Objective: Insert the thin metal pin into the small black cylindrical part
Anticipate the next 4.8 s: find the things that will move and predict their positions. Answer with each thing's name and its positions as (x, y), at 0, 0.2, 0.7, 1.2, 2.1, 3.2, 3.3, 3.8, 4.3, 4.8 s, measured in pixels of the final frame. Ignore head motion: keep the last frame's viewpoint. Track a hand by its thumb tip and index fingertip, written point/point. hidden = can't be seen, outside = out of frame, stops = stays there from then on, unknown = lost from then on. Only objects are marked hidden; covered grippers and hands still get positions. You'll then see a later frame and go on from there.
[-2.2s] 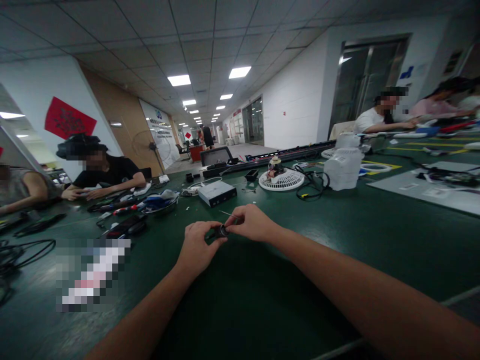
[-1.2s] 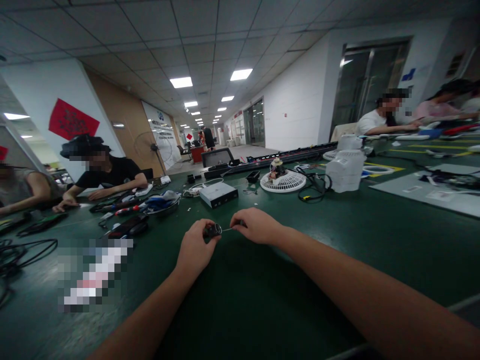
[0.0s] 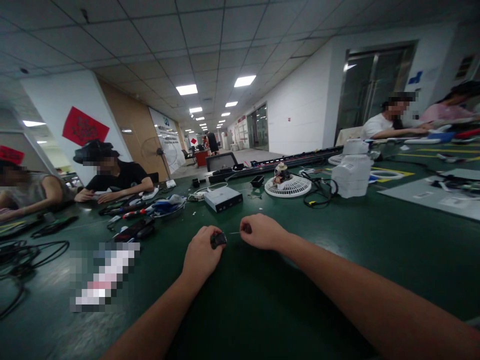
left hand: (221, 244)/(222, 236) (219, 244)/(219, 236) (227, 244)/(225, 236) (230, 247)/(230, 238) (233, 248)/(233, 238) (232, 247)/(233, 236) (232, 250)/(234, 238) (231, 253)/(233, 241) (225, 246)/(225, 236) (224, 248)/(224, 238)
right hand: (242, 233)/(242, 235) (244, 232)/(247, 229) (234, 236)/(231, 234) (236, 246)/(233, 241) (235, 240)/(233, 236) (235, 241)/(236, 236) (235, 242)/(236, 237) (234, 244)/(233, 243) (239, 229)/(240, 231) (238, 237)/(235, 238)

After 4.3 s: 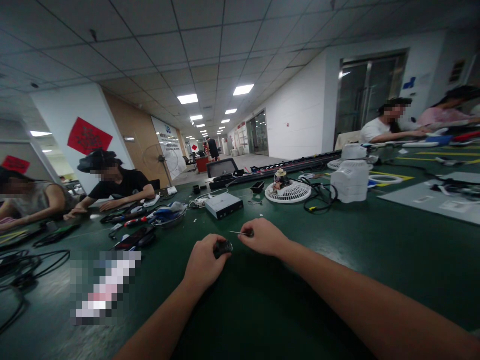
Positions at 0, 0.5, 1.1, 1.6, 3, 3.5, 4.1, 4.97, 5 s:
thin metal pin tool with dark handle: (241, 233) (236, 244) (238, 246) (234, 239) (235, 239) (237, 234) (238, 235) (244, 237) (245, 236)
right hand: (240, 236)/(241, 239) (239, 245)/(236, 246) (241, 247)/(239, 249) (234, 246)/(237, 245) (235, 248)/(236, 246) (235, 247)/(236, 243) (239, 241)/(238, 239) (244, 245)/(248, 246) (243, 245)/(247, 245)

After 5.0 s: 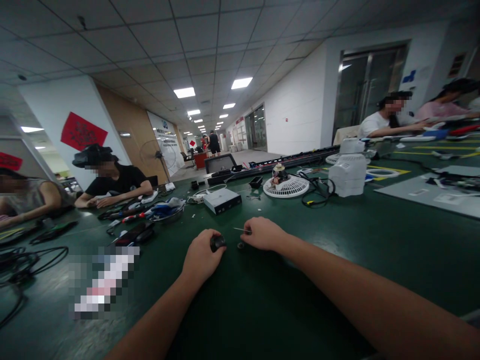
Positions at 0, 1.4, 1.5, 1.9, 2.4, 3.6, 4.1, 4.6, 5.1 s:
small black cylindrical part: (217, 242) (227, 241) (227, 240) (228, 245) (219, 241) (166, 233) (174, 231) (189, 238) (200, 241)
thin metal pin tool with dark handle: (243, 230) (236, 231) (235, 231) (237, 233) (240, 229) (241, 235) (241, 236) (241, 235) (233, 236)
left hand: (223, 247)/(222, 237) (231, 247)/(234, 236) (230, 246)/(233, 235) (232, 250)/(236, 239) (222, 245)/(223, 236) (172, 238)/(147, 225) (178, 233)/(173, 220) (193, 236)/(186, 224) (203, 247)/(204, 233)
right hand: (241, 238)/(245, 239) (232, 240)/(238, 240) (231, 239)/(235, 240) (235, 244)/(237, 243) (239, 237)/(239, 233) (244, 237)/(245, 237) (244, 238)/(244, 237) (244, 238)/(244, 237) (239, 238)/(236, 238)

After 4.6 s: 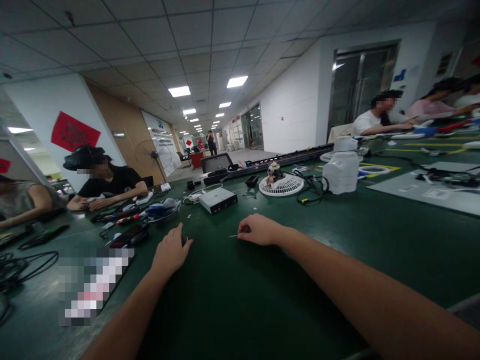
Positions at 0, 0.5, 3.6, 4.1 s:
small black cylindrical part: (185, 239) (195, 242) hidden hidden
thin metal pin tool with dark handle: (236, 235) (229, 236) hidden (253, 206)
left hand: (188, 237)/(181, 225) (198, 248)/(200, 234) (183, 236)/(174, 245) (183, 227)/(181, 231)
right hand: (239, 238)/(239, 237) (234, 238)/(232, 238) (335, 223)/(338, 206) (254, 221)/(252, 215)

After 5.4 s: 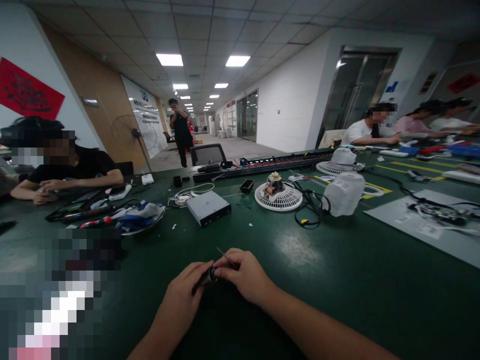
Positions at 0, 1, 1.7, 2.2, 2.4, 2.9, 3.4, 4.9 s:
small black cylindrical part: (208, 276) (213, 290) (200, 279) (202, 280) (205, 281) (200, 279) (206, 289) (220, 296)
thin metal pin tool with dark handle: (227, 258) (224, 264) (222, 270) (222, 279) (224, 274) (222, 277) (225, 268) (226, 270)
left hand: (201, 283)/(215, 264) (215, 298)/(225, 281) (205, 283)/(207, 272) (205, 285)/(211, 275) (206, 286)/(213, 275) (205, 281)/(208, 268) (214, 294)/(218, 280) (219, 302)/(226, 288)
right hand: (215, 273)/(213, 270) (219, 288)/(221, 279) (229, 271)/(222, 272) (229, 279)/(222, 279) (230, 278)/(225, 277) (222, 283)/(223, 275) (220, 281)/(218, 276) (224, 264)/(224, 285)

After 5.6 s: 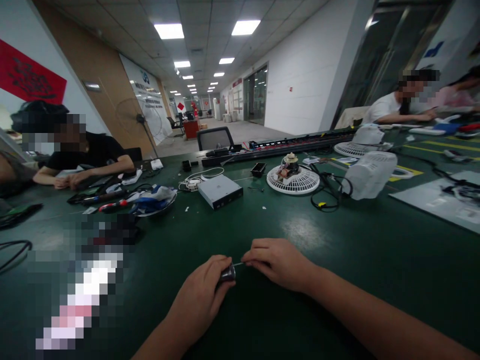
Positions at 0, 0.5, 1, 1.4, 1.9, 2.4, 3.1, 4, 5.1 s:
small black cylindrical part: (227, 273) (233, 274) (215, 265) (229, 276) (230, 275) (228, 274) (224, 274) (217, 271) (219, 271)
left hand: (227, 281)/(232, 264) (227, 281)/(235, 267) (216, 268)/(218, 248) (231, 284)/(236, 260) (229, 282)/(239, 266) (228, 281)/(237, 262) (226, 283)/(234, 265) (216, 275)/(223, 261) (219, 276)/(227, 258)
right hand: (250, 262)/(242, 264) (246, 271)/(246, 272) (246, 280)/(246, 273) (243, 275)/(233, 273) (236, 279)/(236, 276) (235, 272)/(235, 270) (236, 271)/(233, 269) (244, 264)/(235, 264) (243, 267)/(237, 268)

